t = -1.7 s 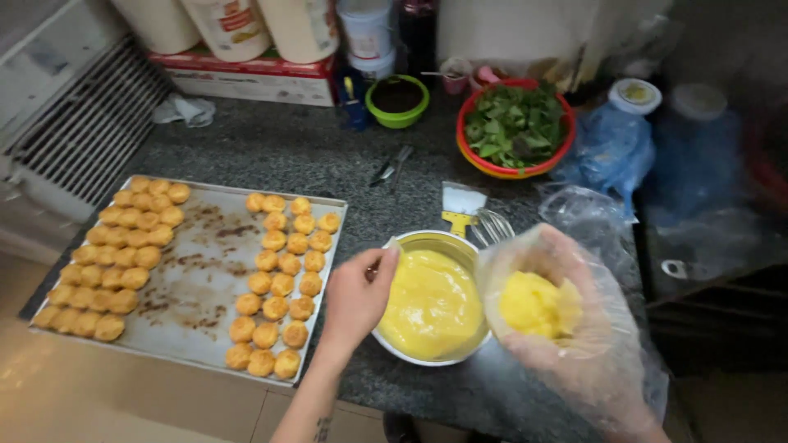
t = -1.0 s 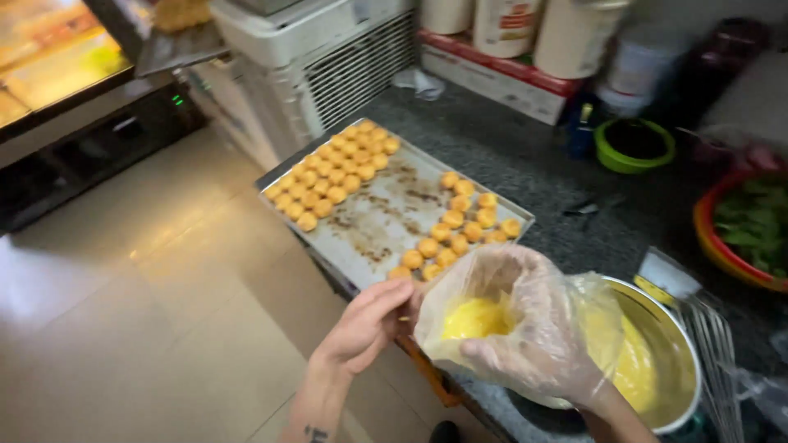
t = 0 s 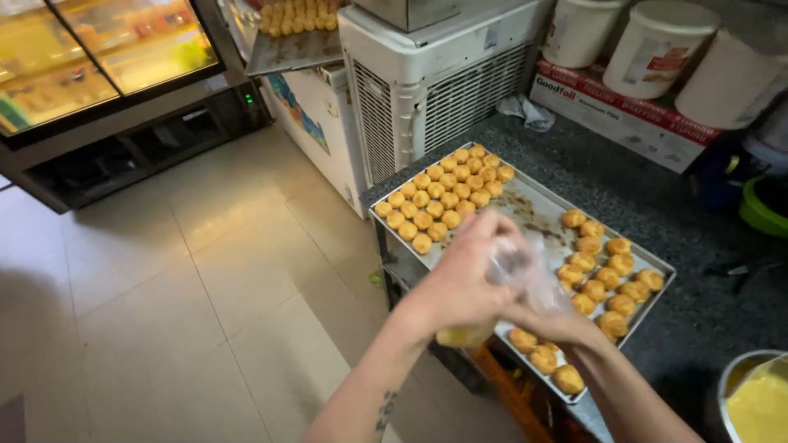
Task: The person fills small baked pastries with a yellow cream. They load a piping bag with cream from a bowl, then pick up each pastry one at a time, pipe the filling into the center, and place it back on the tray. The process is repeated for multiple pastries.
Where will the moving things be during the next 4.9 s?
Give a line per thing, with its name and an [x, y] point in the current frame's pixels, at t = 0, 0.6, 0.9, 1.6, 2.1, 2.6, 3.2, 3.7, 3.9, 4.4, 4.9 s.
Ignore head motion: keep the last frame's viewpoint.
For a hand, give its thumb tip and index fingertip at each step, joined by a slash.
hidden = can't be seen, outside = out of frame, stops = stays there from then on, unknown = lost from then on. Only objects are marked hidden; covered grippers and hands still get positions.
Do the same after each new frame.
piping bag of yellow cream: [492, 295] [429, 208] [474, 190] [522, 210] [507, 171] [427, 128] [423, 123] [430, 127] [429, 126] [430, 131] [409, 138]
left hand: [523, 291]/[527, 256] [462, 262]/[455, 212] [490, 220]/[485, 195] [548, 160]/[560, 185] [509, 184]/[534, 160] [421, 98]/[426, 116] [401, 87]/[408, 107] [413, 76]/[424, 105] [413, 72]/[423, 102] [414, 78]/[432, 102] [377, 106]/[391, 119]
right hand: [466, 258]/[455, 238] [393, 186]/[403, 196] [435, 162]/[440, 163] [523, 128]/[521, 153] [513, 157]/[513, 168] [478, 164]/[481, 161] [463, 154]/[458, 160] [467, 161]/[460, 173] [462, 163]/[456, 173] [469, 174]/[463, 177] [472, 172]/[467, 175]

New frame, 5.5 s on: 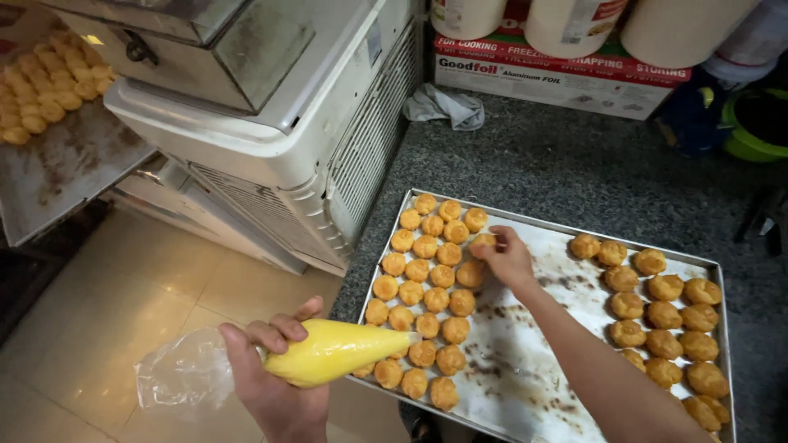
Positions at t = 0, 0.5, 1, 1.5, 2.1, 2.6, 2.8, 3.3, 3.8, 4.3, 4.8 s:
piping bag of yellow cream: [330, 349] [402, 339] [455, 371] [521, 409] [526, 417] [510, 404] [451, 379] [411, 355] [399, 355] [374, 356] [354, 361]
small round golden pastry: [483, 246] [535, 307] [531, 332] [526, 344] [527, 352] [523, 349] [528, 347] [562, 343] [596, 272] [588, 273] [588, 273]
small round golden pastry: [470, 273] [470, 273] [470, 273] [470, 273] [470, 273] [470, 273] [470, 273] [470, 273] [470, 273] [470, 273] [492, 266]
left hand: [223, 332]/[281, 354] [287, 310]/[352, 344] [350, 362]/[423, 386] outside outside [464, 430]/outside [346, 357]/[415, 383] [286, 322]/[350, 354] [283, 326]/[341, 354] [250, 335]/[317, 359] [227, 343]/[292, 368]
right hand: [478, 245]/[489, 232] [560, 299]/[519, 279] [555, 333]/[504, 304] [550, 345]/[507, 326] [552, 353]/[504, 329] [549, 353]/[502, 323] [549, 353]/[499, 322] [567, 357]/[540, 319] [581, 275]/[600, 259] [508, 285]/[505, 259] [492, 279]/[490, 251]

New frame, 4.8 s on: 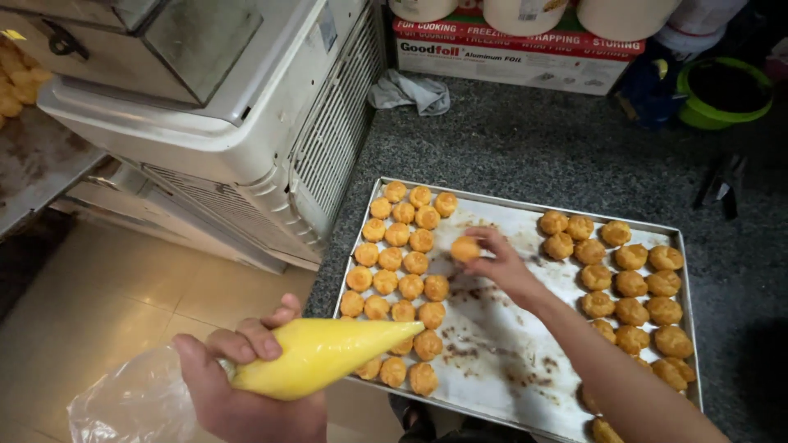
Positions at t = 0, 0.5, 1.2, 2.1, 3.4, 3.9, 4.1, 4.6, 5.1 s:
piping bag of yellow cream: [318, 354] [389, 340] [418, 378] [495, 419] [373, 351] [312, 321] [308, 323] [295, 329] [291, 342]
small round golden pastry: [465, 249] [518, 299] [515, 330] [508, 346] [561, 272] stops
left hand: [177, 347]/[248, 367] [259, 313]/[330, 340] [297, 363]/[373, 384] outside [251, 327]/[313, 348] [193, 315]/[244, 328] [187, 318]/[242, 328] [169, 332]/[224, 337] [159, 344]/[219, 350]
right hand: [466, 261]/[463, 234] [538, 304]/[490, 275] [535, 331]/[481, 303] [532, 349]/[480, 324] [553, 277]/[569, 262] unknown

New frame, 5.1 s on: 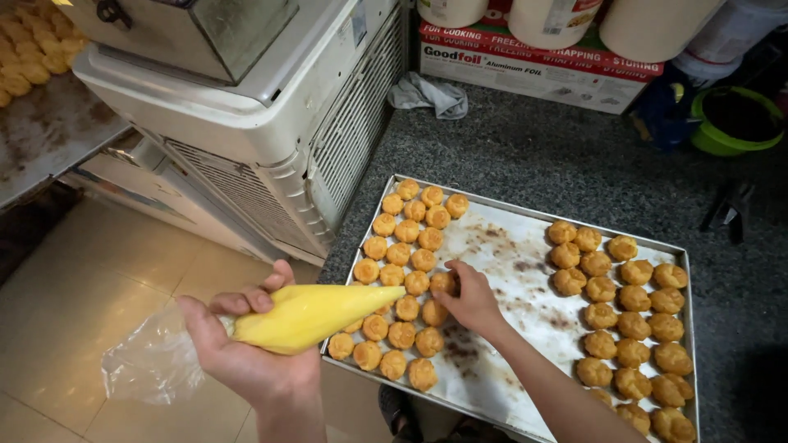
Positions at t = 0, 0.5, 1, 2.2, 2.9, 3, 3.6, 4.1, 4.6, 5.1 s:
piping bag of yellow cream: [308, 315] [359, 306] [426, 337] [505, 376] [385, 330] [383, 329] [361, 327] [343, 320] [414, 328] [465, 368]
small round golden pastry: [442, 284] [503, 283] [511, 312] [508, 335] [576, 308] [578, 306] [571, 312] stops
small round golden pastry: [435, 311] [435, 311] [435, 311] [435, 311] [435, 311] [435, 311] [435, 311] [482, 282] [516, 312] [512, 329]
left hand: [183, 304]/[241, 315] [236, 282]/[298, 295] [304, 311]/[383, 329] [492, 394]/[481, 408] [263, 290]/[319, 308] [260, 287]/[319, 306] [226, 293]/[289, 308] [216, 297]/[279, 305] [295, 308]/[372, 311] [398, 382]/[449, 385]
right hand: [432, 291]/[445, 265] [518, 277]/[489, 264] [530, 320]/[484, 287] [523, 341]/[479, 319] [551, 313]/[576, 295] [560, 314]/[580, 296] [458, 330]/[440, 298] [485, 300]/[475, 268] [531, 323]/[490, 290] [530, 338]/[479, 310]

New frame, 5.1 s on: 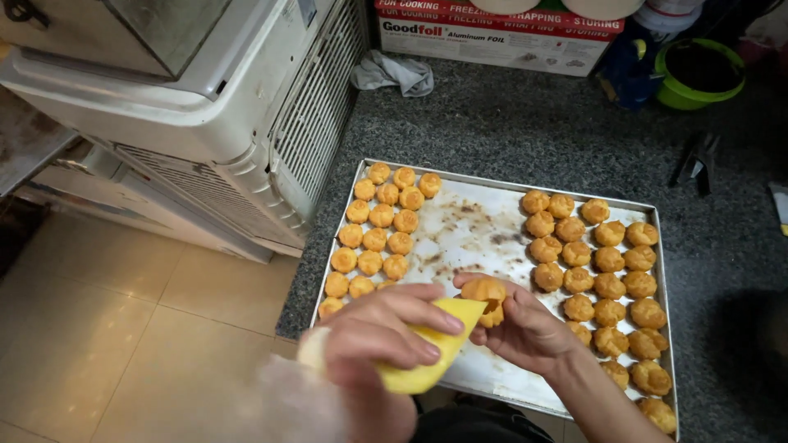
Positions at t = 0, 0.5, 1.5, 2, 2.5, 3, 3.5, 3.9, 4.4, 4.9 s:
piping bag of yellow cream: [425, 345] [459, 344] [371, 318] [370, 315] [336, 312] [308, 320] [367, 314] [410, 342] [457, 344] [456, 347]
small round golden pastry: [484, 299] [482, 304] [553, 280] [548, 303] stops
small round golden pastry: [414, 325] [414, 325] [414, 325] [414, 325] [414, 325] [445, 285] [493, 291] [490, 305] [480, 311] [480, 309]
left hand: [353, 367]/[413, 363] [433, 385]/[451, 384] [229, 304]/[311, 306] [234, 295]/[316, 300] [195, 296]/[258, 289] [155, 319]/[231, 303] [222, 313]/[303, 290] [279, 374]/[369, 328] [440, 403]/[454, 367] [426, 397]/[448, 370]
right hand: [505, 306]/[456, 283] [504, 310]/[452, 287] [543, 284]/[566, 269] [537, 312]/[555, 295] [449, 322]/[441, 293] [455, 303]/[445, 274] [512, 296]/[470, 271] [511, 311]/[462, 285] [505, 314]/[458, 301] [500, 308]/[456, 297]

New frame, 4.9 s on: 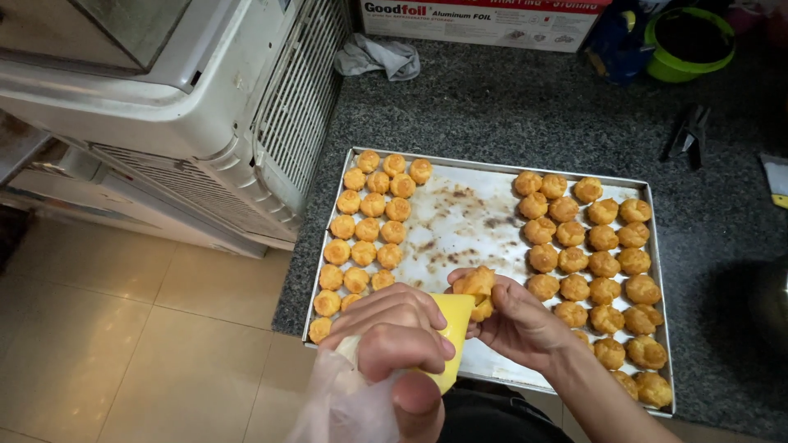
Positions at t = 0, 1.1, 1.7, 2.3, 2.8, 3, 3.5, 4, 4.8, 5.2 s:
piping bag of yellow cream: [448, 335] [322, 288] [276, 302] [308, 321] [377, 334] [378, 337] [429, 372] [458, 383] [462, 361] [433, 357]
small round golden pastry: [475, 293] [543, 310] [542, 313] [542, 313] [542, 313] [542, 313] [542, 313] [542, 313] [542, 313] hidden
small round golden pastry: [404, 342] [404, 342] [404, 342] [476, 284] [503, 297] [502, 297] [505, 306] [494, 312] stops
left hand: [416, 389]/[442, 357] [189, 265]/[253, 257] [134, 296]/[200, 271] [147, 322]/[224, 292] [205, 352]/[298, 300] [206, 363]/[299, 307] [284, 431]/[391, 363] [480, 400]/[479, 392] [453, 413]/[460, 387] [334, 404]/[417, 350]
right hand: [496, 291]/[451, 282] [530, 318]/[554, 299] [422, 349]/[428, 319] [493, 271]/[471, 256] [523, 306]/[482, 273] [522, 303]/[480, 271] [527, 307]/[484, 297] [518, 315]/[475, 299] [514, 313]/[468, 290] [515, 316]/[472, 291]

